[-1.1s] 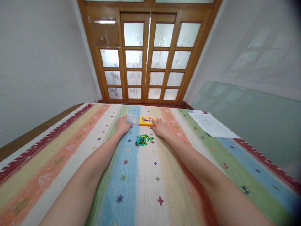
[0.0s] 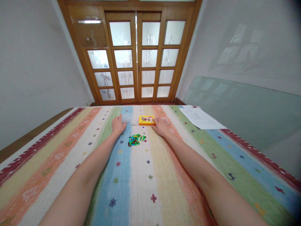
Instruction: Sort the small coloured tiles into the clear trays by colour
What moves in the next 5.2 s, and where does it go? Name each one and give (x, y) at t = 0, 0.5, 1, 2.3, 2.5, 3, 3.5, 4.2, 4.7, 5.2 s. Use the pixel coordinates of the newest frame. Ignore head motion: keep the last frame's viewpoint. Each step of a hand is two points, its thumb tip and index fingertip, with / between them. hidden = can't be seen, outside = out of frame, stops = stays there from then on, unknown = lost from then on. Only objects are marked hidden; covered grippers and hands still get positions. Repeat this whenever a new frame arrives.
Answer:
left hand: (125, 121)/(121, 115) (126, 121)/(122, 118) (126, 123)/(122, 119) (130, 124)/(126, 118) (130, 123)/(125, 116) (137, 119)/(137, 116) (135, 116)/(134, 112) (136, 110)/(138, 108) unknown
right hand: (152, 126)/(153, 120) (152, 126)/(153, 120) (152, 126)/(152, 120) (152, 125)/(151, 120) (154, 123)/(155, 116) (161, 120)/(160, 119) (162, 120)/(160, 118) (162, 120)/(161, 119) (162, 121)/(160, 119) (163, 124)/(162, 119)

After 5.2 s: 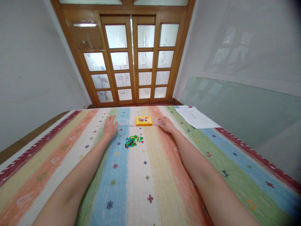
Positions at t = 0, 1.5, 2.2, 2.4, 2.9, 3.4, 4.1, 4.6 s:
clear hinged plastic tray: (158, 121) (138, 126) (157, 120) (158, 119) stops
left hand: (117, 122)/(116, 116) (137, 128)/(134, 119) (137, 132)/(139, 131) (138, 132)/(140, 131) (139, 131)/(140, 128) unknown
right hand: (159, 124)/(158, 119) (141, 130)/(140, 128) (161, 124)/(159, 124) (159, 123)/(159, 124) (153, 124)/(153, 123) (152, 124)/(152, 124) (150, 123)/(153, 125) (152, 121)/(152, 123)

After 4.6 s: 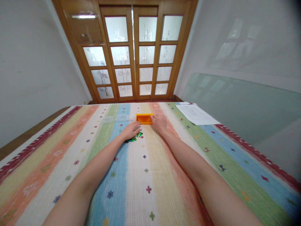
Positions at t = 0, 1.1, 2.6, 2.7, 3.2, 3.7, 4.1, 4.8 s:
small clear hinged tray: (133, 118) (133, 118) (133, 118) (133, 118) (134, 119) (140, 122) (140, 123) (144, 125)
left hand: (141, 130)/(142, 125) (139, 129)/(141, 127) (135, 124)/(136, 122) (133, 122)/(134, 119) (132, 121)/(132, 116) (143, 122)/(141, 116) (142, 122)/(140, 118) (140, 127)/(144, 123)
right hand: (152, 117)/(152, 119) (150, 123)/(151, 120) (156, 119)/(154, 120) (156, 119)/(153, 119) (152, 120)/(150, 121) (144, 123)/(143, 121) (144, 124)/(143, 124) (151, 117)/(148, 116)

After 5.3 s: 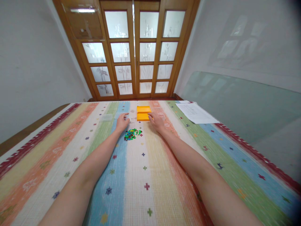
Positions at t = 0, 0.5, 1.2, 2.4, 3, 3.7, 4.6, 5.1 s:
clear hinged plastic box: (119, 116) hidden hidden hidden (122, 116) (123, 113) (138, 122) (137, 122)
left hand: (128, 120)/(129, 114) (127, 121)/(129, 119) (128, 122)/(130, 122) (129, 121)/(131, 119) (121, 118)/(120, 116) (124, 116)/(120, 110) (142, 124)/(140, 116) (140, 124)/(138, 113)
right hand: (149, 117)/(147, 115) (147, 120)/(146, 119) (147, 121)/(145, 122) (146, 122)/(145, 123) (146, 122)/(145, 123) (146, 121)/(145, 121) (142, 123)/(142, 122) (143, 123)/(144, 124)

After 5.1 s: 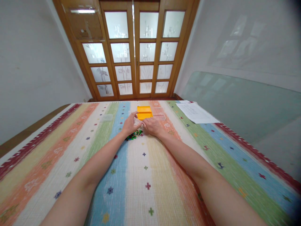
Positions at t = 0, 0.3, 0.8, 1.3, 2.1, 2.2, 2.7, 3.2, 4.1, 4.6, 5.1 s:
small clear plastic box: (108, 117) (108, 117) (108, 117) (108, 117) (108, 117) (108, 117) (108, 117) (108, 117) (108, 118) (107, 116) (133, 113)
clear hinged plastic box: (138, 122) (142, 122) (143, 122) (122, 115) stops
left hand: (141, 124)/(139, 113) (142, 126)/(142, 113) (137, 127)/(141, 114) (119, 117)/(114, 107) (124, 120)/(125, 119) (124, 120)/(125, 119) (124, 121)/(125, 119) (124, 120)/(125, 118) (111, 120)/(108, 116) (110, 117)/(105, 114) (134, 114)/(132, 109)
right hand: (144, 123)/(145, 124) (149, 117)/(150, 121) (151, 115)/(151, 119) (152, 115)/(150, 119) (150, 117)/(150, 120) (150, 117)/(150, 121) (149, 117)/(150, 122) (149, 118)/(150, 122) (149, 118)/(149, 122) (149, 118)/(150, 122) (146, 120)/(146, 113)

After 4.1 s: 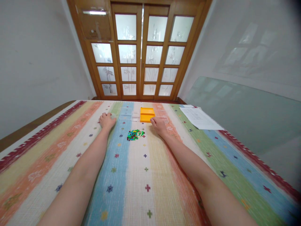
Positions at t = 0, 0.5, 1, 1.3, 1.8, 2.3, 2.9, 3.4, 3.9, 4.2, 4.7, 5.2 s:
small clear plastic box: (112, 116) (111, 114) (138, 113) (149, 118) (146, 121) (145, 121) (146, 121) (146, 121) (146, 121) (147, 121) (144, 122) (142, 123)
left hand: (114, 119)/(111, 115) (113, 116)/(109, 113) (138, 115)/(136, 110) (148, 121)/(146, 116) (146, 128)/(145, 117) (145, 128)/(145, 118) (143, 127)/(146, 118) (144, 127)/(147, 119) (144, 126)/(146, 122) (144, 126)/(146, 122) (139, 122)/(142, 116) (135, 117)/(137, 117)
right hand: (152, 120)/(152, 124) (152, 120)/(152, 124) (149, 122)/(150, 115) (147, 124)/(149, 116) (146, 128)/(147, 119) (145, 129)/(147, 122) (145, 127)/(147, 122) (145, 126)/(148, 120) (145, 126)/(149, 121) (145, 126)/(150, 121) (145, 127)/(148, 122) (147, 121)/(143, 118)

